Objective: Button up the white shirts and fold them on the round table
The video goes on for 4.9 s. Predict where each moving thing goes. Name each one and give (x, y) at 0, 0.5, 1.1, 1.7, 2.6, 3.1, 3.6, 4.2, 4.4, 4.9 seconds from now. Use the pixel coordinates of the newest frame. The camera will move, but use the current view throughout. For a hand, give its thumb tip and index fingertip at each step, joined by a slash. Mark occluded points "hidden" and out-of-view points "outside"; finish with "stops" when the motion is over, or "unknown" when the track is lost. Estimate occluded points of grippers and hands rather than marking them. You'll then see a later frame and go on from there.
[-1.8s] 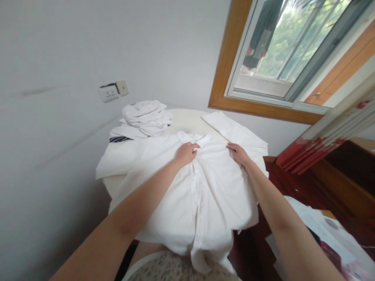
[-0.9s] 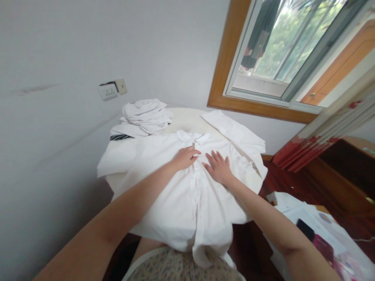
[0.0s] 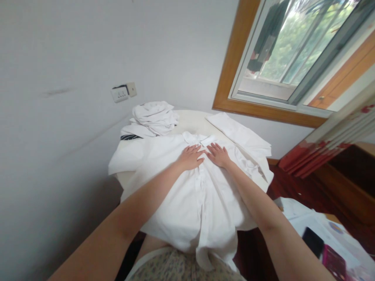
left hand: (203, 159)/(204, 151) (202, 155)/(204, 149) (200, 155)/(203, 150) (204, 160)/(204, 150) (173, 146)/(174, 140) (177, 163)/(179, 153) (199, 176)/(208, 173) (208, 179)/(215, 185) (208, 189)/(218, 194) (200, 217)/(205, 213)
right hand: (207, 153)/(208, 146) (219, 147)/(217, 145) (214, 193)/(204, 178) (212, 155)/(214, 148) (216, 150)/(219, 144) (217, 151)/(219, 145) unknown

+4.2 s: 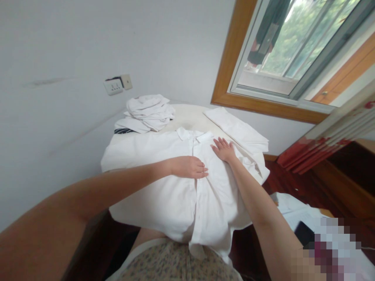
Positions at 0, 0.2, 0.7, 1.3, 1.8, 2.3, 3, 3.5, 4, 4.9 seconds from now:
white button-up shirt: (192, 194) (192, 195) (195, 192) (191, 189) (191, 188) stops
left hand: (201, 173)/(208, 180) (200, 183)/(210, 188) (189, 211)/(196, 207) (189, 138)/(191, 135) (189, 138)/(191, 135) (188, 138)/(191, 135) (188, 139)/(188, 137) (191, 138)/(189, 137) (191, 136)/(188, 138) (191, 134)/(190, 138)

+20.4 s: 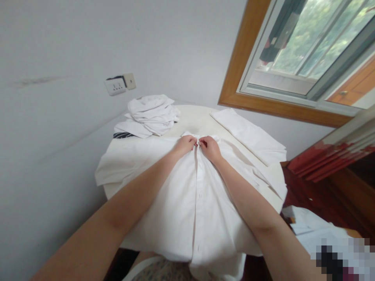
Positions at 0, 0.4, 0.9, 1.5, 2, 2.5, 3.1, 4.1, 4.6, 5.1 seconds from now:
left hand: (196, 139)/(196, 145) (196, 140)/(196, 145) (195, 140)/(196, 142) (195, 140)/(196, 144) (195, 140)/(196, 142) (196, 142)/(197, 144) (196, 144)/(197, 143) (198, 144)/(196, 141) (182, 138)/(180, 137) (186, 132)/(180, 137)
right hand: (201, 143)/(198, 143) (200, 143)/(197, 142) (200, 139)/(199, 143) (199, 140)/(199, 145) (199, 140)/(200, 145) (199, 140)/(199, 145) (199, 139)/(200, 146) (213, 142)/(211, 146) (214, 155)/(216, 148) (216, 137)/(221, 143)

